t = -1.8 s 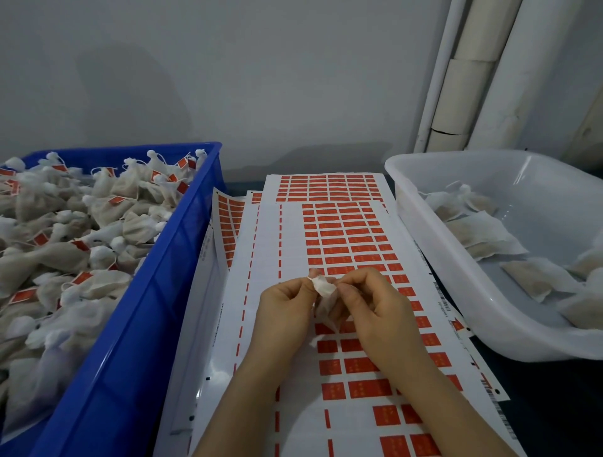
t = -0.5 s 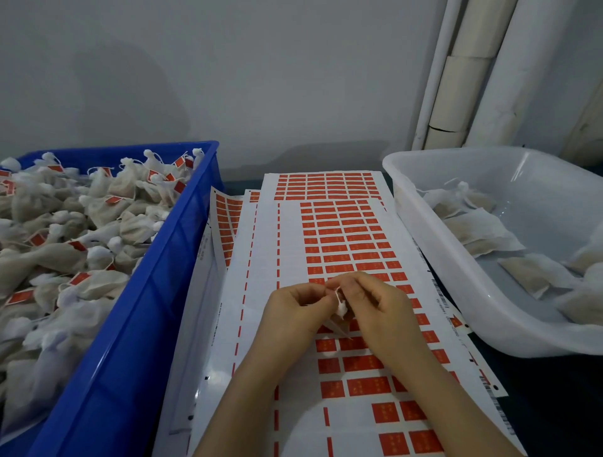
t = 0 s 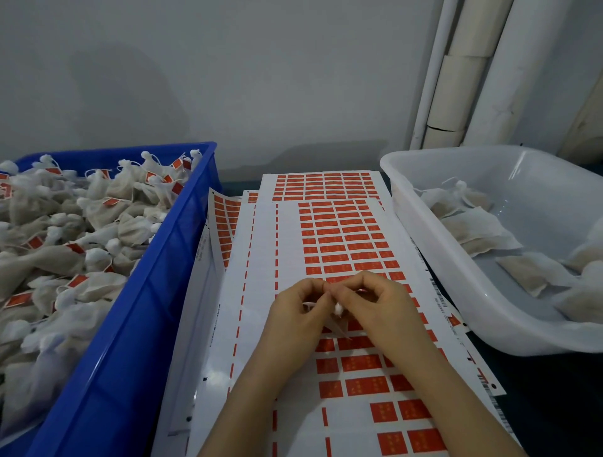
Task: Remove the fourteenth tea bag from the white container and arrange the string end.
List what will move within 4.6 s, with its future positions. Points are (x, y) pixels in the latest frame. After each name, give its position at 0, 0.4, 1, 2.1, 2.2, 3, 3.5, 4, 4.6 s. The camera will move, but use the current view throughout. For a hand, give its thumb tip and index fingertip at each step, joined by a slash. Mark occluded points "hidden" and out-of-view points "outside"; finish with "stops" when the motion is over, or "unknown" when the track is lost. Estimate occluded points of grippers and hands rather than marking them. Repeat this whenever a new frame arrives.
white drawstring tea bag: (335, 318) (339, 319) (339, 318) (323, 294) (317, 292) (323, 316) (326, 322) (333, 358) (337, 382)
left hand: (334, 282)/(343, 285) (338, 287)/(346, 296) (332, 280)/(343, 290) (344, 281)/(341, 262) (339, 280)/(333, 258) (331, 275)/(334, 278) (333, 283)/(335, 289) (355, 289)/(365, 298) (368, 323)/(373, 332)
right hand: (330, 283)/(332, 288) (341, 279)/(343, 290) (338, 280)/(335, 277) (378, 263)/(376, 276) (375, 258)/(367, 274) (366, 262)/(350, 272) (373, 259)/(358, 271) (347, 268)/(345, 272) (362, 263)/(359, 275)

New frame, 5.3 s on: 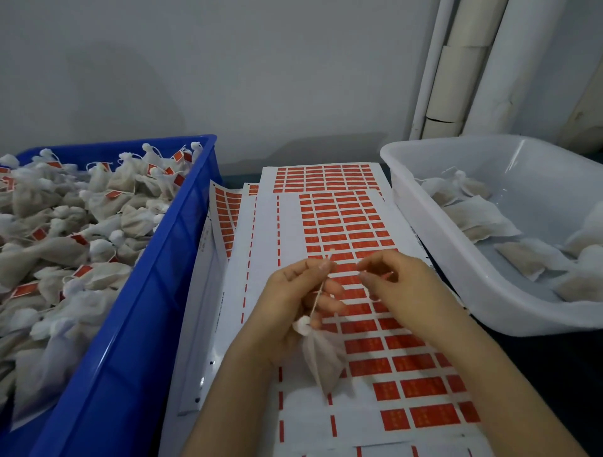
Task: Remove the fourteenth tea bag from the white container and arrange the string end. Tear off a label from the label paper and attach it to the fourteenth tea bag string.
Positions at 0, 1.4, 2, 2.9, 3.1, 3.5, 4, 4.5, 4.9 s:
white drawstring tea bag: (322, 354) (314, 323) (315, 324) (319, 329) stops
red sticker label: (354, 369) hidden (336, 377) (408, 324) (401, 264) (361, 222) (328, 245) (332, 251) (333, 251)
left hand: (329, 264)/(342, 269) (304, 244)/(317, 246) (310, 247)/(321, 248) (323, 247)/(334, 247) (328, 250)/(341, 244) (320, 245)/(330, 243) stops
right hand: (353, 266)/(353, 259) (324, 411)/(330, 385) (324, 367)/(327, 366) (424, 313)/(412, 323) (427, 267)/(414, 263) (361, 211)/(361, 206) (338, 251)/(334, 225) (336, 253)/(336, 231) (329, 250)/(336, 233)

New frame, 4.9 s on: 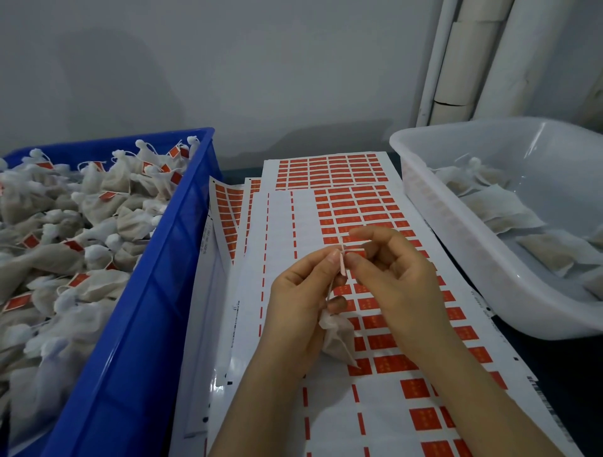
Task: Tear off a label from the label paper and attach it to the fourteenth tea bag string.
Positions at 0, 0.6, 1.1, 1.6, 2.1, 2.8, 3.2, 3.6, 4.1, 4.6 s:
red sticker label: (349, 257) (350, 262) (348, 260) (350, 255) (347, 259) (344, 254) (344, 254) (345, 254) (340, 257) (336, 265)
left hand: (335, 248)/(348, 243) (346, 254)/(355, 250) (344, 254)/(347, 250) (346, 255)/(342, 249) (346, 264)/(344, 246) (335, 255)/(342, 246) (330, 252)/(338, 242) (331, 253)/(339, 247) (327, 253)/(334, 251) (331, 258)/(332, 258)
right hand: (343, 254)/(349, 235) (370, 241)/(353, 229) (362, 248)/(358, 247) (365, 243)/(361, 242) (353, 255)/(350, 249) (349, 255)/(362, 221) (346, 252)/(365, 226) (348, 252)/(353, 235) (340, 257)/(344, 253) (339, 262)/(340, 258)

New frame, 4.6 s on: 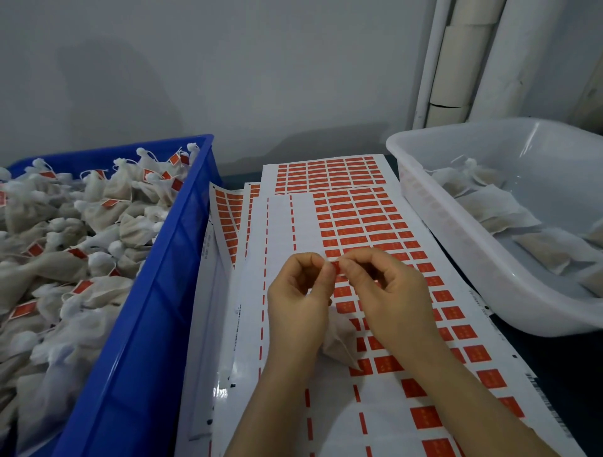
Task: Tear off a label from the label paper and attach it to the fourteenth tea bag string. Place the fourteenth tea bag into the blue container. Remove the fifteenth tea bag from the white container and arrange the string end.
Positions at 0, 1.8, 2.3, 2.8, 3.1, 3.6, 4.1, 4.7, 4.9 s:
white drawstring tea bag: (340, 337) (341, 272) hidden hidden hidden hidden hidden hidden hidden
white drawstring tea bag: (554, 249) (554, 249) (554, 249) (554, 249) (554, 249) (554, 249) (541, 253) (539, 259) (527, 229)
left hand: (331, 260)/(332, 260) (363, 273)/(348, 241) unknown
right hand: (338, 263)/(338, 260) (353, 253)/(343, 247) unknown

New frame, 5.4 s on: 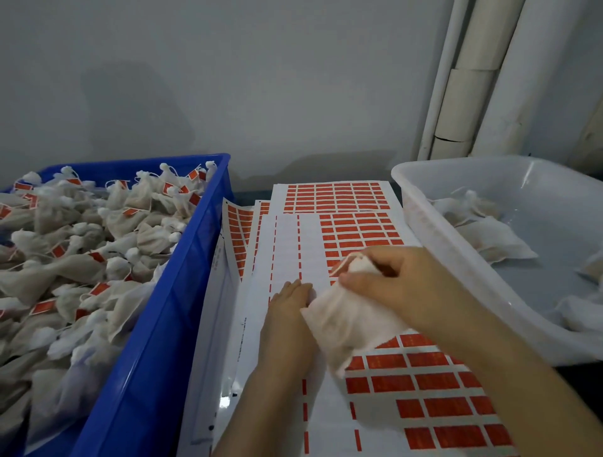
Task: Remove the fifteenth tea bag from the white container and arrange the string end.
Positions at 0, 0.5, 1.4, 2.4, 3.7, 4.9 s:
white drawstring tea bag: (351, 316) (343, 295) (326, 305) (337, 312) (321, 306) (316, 295)
left hand: (314, 316)/(313, 287) (371, 292)/(357, 260) (340, 281)/(337, 289) (355, 288)/(359, 290) (330, 276)/(328, 276) (320, 292)/(315, 284)
right hand: (333, 266)/(338, 266) (351, 268)/(341, 263) (362, 271)/(357, 293) (397, 254)/(368, 258) (338, 289)/(345, 294) (323, 314)/(321, 310)

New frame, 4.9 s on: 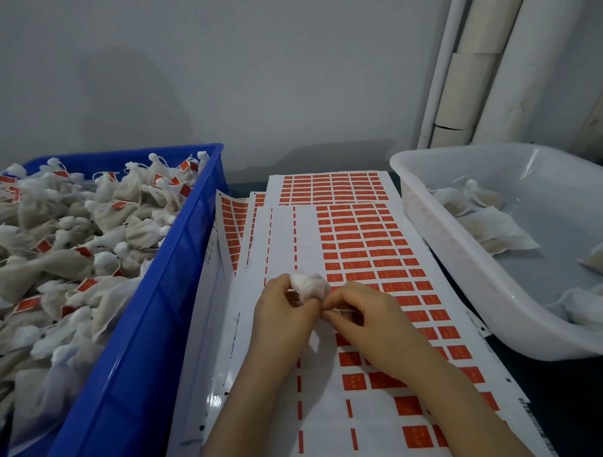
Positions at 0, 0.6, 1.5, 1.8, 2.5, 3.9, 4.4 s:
white drawstring tea bag: (310, 290) (327, 298) (320, 295) (327, 310) (334, 316) (326, 334) (347, 323)
left hand: (315, 286)/(310, 278) (309, 277)/(301, 275) (320, 267)/(328, 266) (315, 271)/(326, 274) (334, 283)/(338, 284) (327, 271)/(338, 275) (375, 314)/(350, 266)
right hand: (318, 309)/(316, 305) (321, 307)/(325, 307) (324, 294)/(324, 295) (339, 284)/(333, 282) (339, 283)/(336, 275) (334, 288)/(319, 295) (363, 267)/(350, 282)

